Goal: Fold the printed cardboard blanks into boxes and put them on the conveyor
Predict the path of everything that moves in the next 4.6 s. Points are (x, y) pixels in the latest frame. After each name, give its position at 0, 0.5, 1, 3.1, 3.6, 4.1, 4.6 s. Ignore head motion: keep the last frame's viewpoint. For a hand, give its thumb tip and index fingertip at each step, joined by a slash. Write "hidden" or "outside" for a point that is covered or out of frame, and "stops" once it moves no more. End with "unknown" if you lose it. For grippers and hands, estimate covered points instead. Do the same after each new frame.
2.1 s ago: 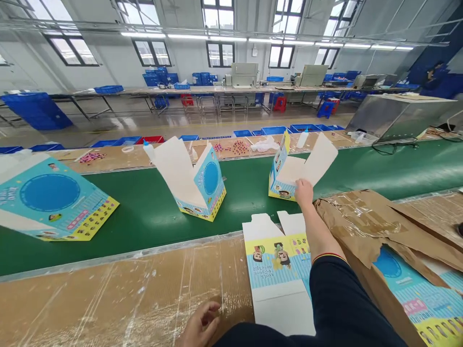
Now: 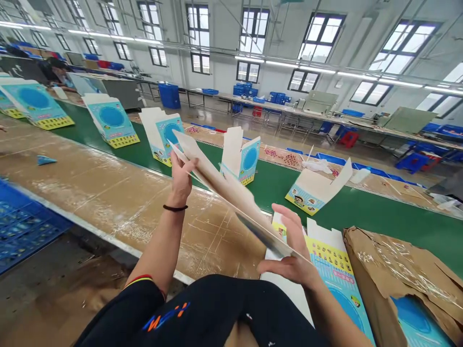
blue and yellow printed cardboard box: (235, 198) (245, 213) (254, 220) (231, 234) (351, 171) (354, 177) (360, 174)
blue and yellow printed cardboard box: (322, 280) (322, 280) (322, 280) (322, 280) (322, 280) (322, 280) (302, 246)
right hand: (258, 265)/(280, 215) (283, 200)/(286, 177) (251, 229)/(261, 237) (262, 227)/(253, 235) (352, 198)/(349, 190) (344, 205)/(339, 203) (336, 231)/(342, 231)

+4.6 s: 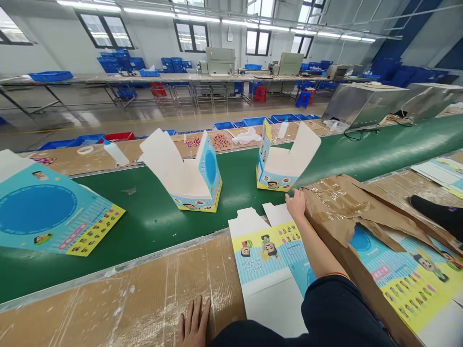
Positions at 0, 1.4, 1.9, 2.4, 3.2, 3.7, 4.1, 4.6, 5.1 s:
blue and yellow printed cardboard box: (273, 265) outside outside hidden outside outside outside outside outside
left hand: (211, 324)/(212, 300) (170, 267)/(161, 258) outside unknown
right hand: (288, 195)/(292, 190) (316, 220)/(305, 211) outside unknown

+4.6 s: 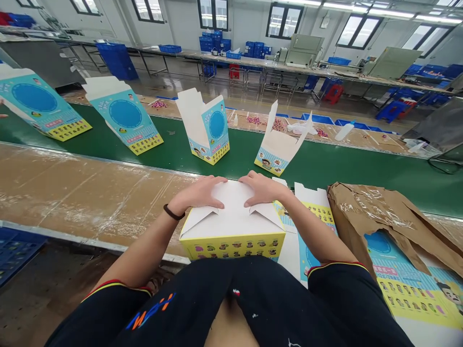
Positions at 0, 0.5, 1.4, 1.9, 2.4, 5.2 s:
blue and yellow printed cardboard box: (233, 220) (218, 216) (367, 105) (335, 100) (288, 144) (288, 144)
blue and yellow printed cardboard box: (307, 231) (307, 231) (307, 231) (307, 231) (291, 218) (228, 186)
left hand: (225, 206)/(228, 184) (200, 183)/(199, 174) (219, 237)/(224, 224) unknown
right hand: (245, 206)/(237, 183) (255, 199)/(246, 210) (329, 158)/(326, 159) (336, 173)/(333, 174) (323, 204)/(322, 207) (263, 182)/(248, 172)

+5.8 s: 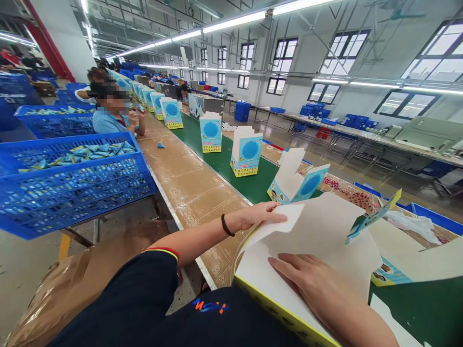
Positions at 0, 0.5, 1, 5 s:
blue and yellow printed cardboard box: (311, 265) (271, 250) (272, 253) (456, 286)
left hand: (292, 222)/(287, 215) (260, 222)/(261, 205) (273, 218)/(267, 203) (242, 283)/(248, 276)
right hand: (293, 271)/(269, 265) (406, 272)/(406, 251) (302, 255)/(313, 218) outside

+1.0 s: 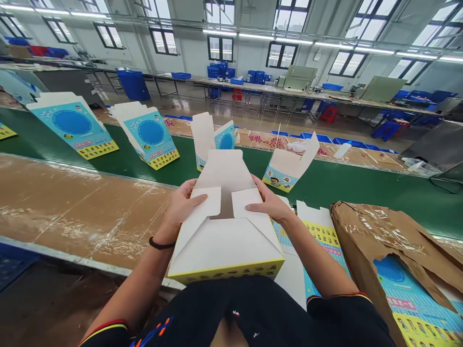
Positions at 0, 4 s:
blue and yellow printed cardboard box: (226, 222) (325, 170)
blue and yellow printed cardboard box: (307, 251) (287, 257)
left hand: (211, 195)/(203, 183) (222, 257)/(224, 248)
right hand: (245, 209)/(246, 175) (320, 232)/(323, 234)

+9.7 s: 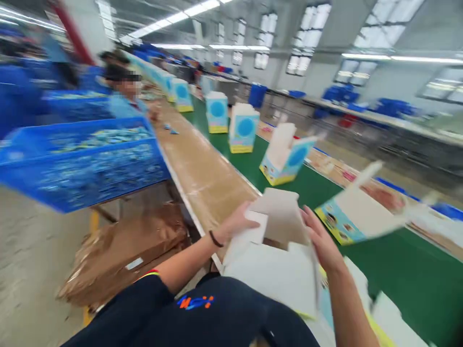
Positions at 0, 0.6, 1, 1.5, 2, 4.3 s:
blue and yellow printed cardboard box: (271, 251) (259, 259) (257, 266) (258, 264) (254, 264) (381, 236)
left hand: (261, 230)/(258, 210) (257, 234)/(253, 220) (252, 247)/(252, 238) (258, 250)/(258, 221) (253, 237)/(249, 219) unknown

